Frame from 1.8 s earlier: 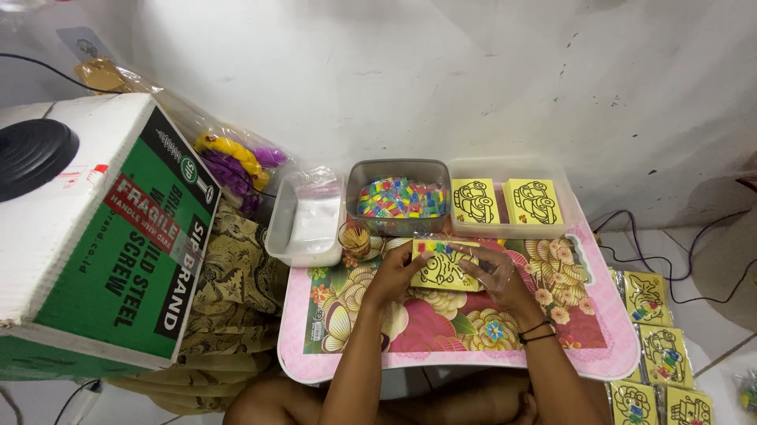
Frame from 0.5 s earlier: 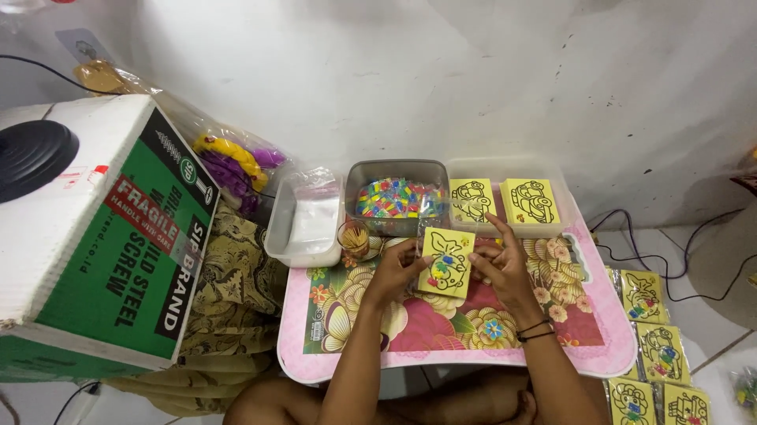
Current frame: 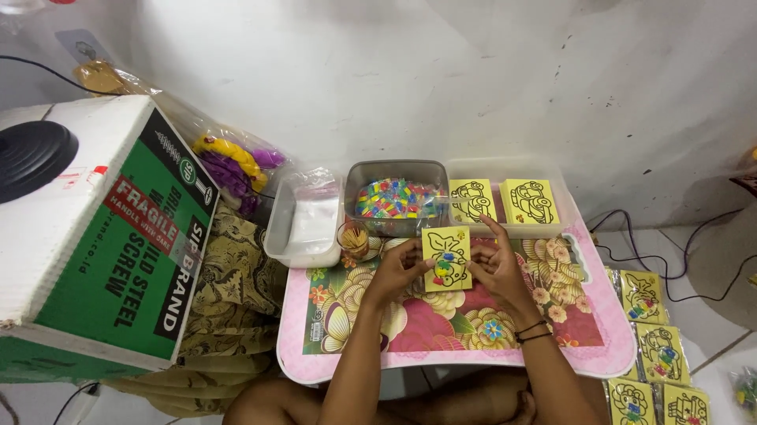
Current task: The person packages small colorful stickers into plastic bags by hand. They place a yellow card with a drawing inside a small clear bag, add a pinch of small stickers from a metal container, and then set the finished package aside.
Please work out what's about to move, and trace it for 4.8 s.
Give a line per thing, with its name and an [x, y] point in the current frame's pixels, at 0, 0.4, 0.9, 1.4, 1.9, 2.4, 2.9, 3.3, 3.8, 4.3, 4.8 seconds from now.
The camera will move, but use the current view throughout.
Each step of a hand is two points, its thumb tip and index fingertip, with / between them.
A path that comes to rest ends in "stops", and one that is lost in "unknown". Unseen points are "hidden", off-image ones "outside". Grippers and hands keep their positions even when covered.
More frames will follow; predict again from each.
yellow fish card in clear bag with colorful pieces: [447, 259] [447, 261] [450, 263] [448, 262] [446, 272] [447, 284] [448, 288] [446, 289] [446, 287] [443, 282] [440, 282]
left hand: [435, 261]/[434, 250] [435, 262]/[434, 249] [438, 265]/[438, 255] [437, 265]/[437, 252] [424, 252]/[424, 252] [422, 249]/[424, 248] [428, 256]/[424, 254] [424, 253]/[423, 253] [418, 249]/[412, 233] [416, 247]/[414, 230] [423, 250]/[424, 258]
right hand: [467, 265]/[484, 214] [462, 264]/[478, 212] [461, 267]/[479, 216] [462, 263]/[480, 213] [468, 258]/[486, 211] [471, 255]/[482, 219] [467, 255]/[482, 223] [469, 254]/[482, 223] [460, 265]/[462, 236] [462, 259]/[465, 264] [464, 255]/[472, 250]

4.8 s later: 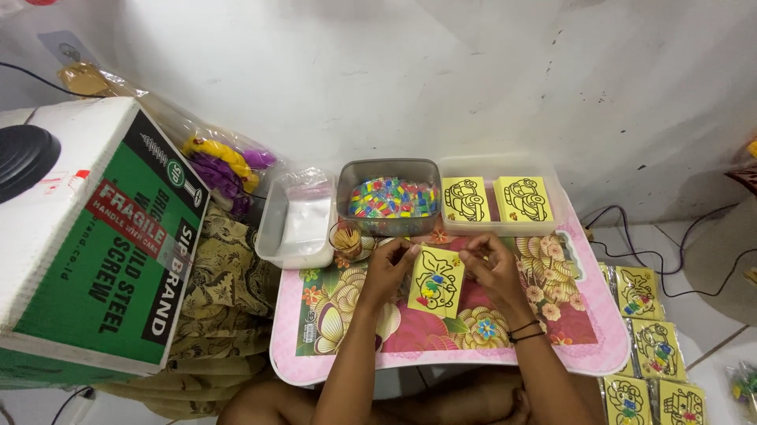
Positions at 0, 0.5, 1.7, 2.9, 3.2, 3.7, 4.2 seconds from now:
yellow fish card in clear bag with colorful pieces: [436, 281] [439, 279] [441, 267] [453, 279] [477, 291] [582, 299] [704, 317]
left hand: [419, 249]/[419, 257] [424, 256]/[416, 237] [421, 255]/[418, 236] [413, 255]/[421, 251] [413, 257]/[420, 254] [424, 254]/[431, 248] [430, 251]/[432, 246]
right hand: [460, 253]/[468, 248] [459, 254]/[469, 232] [460, 252]/[459, 244] [478, 282]/[472, 268] [504, 307]/[497, 286] [613, 320]/[609, 296] [741, 338]/[753, 312]

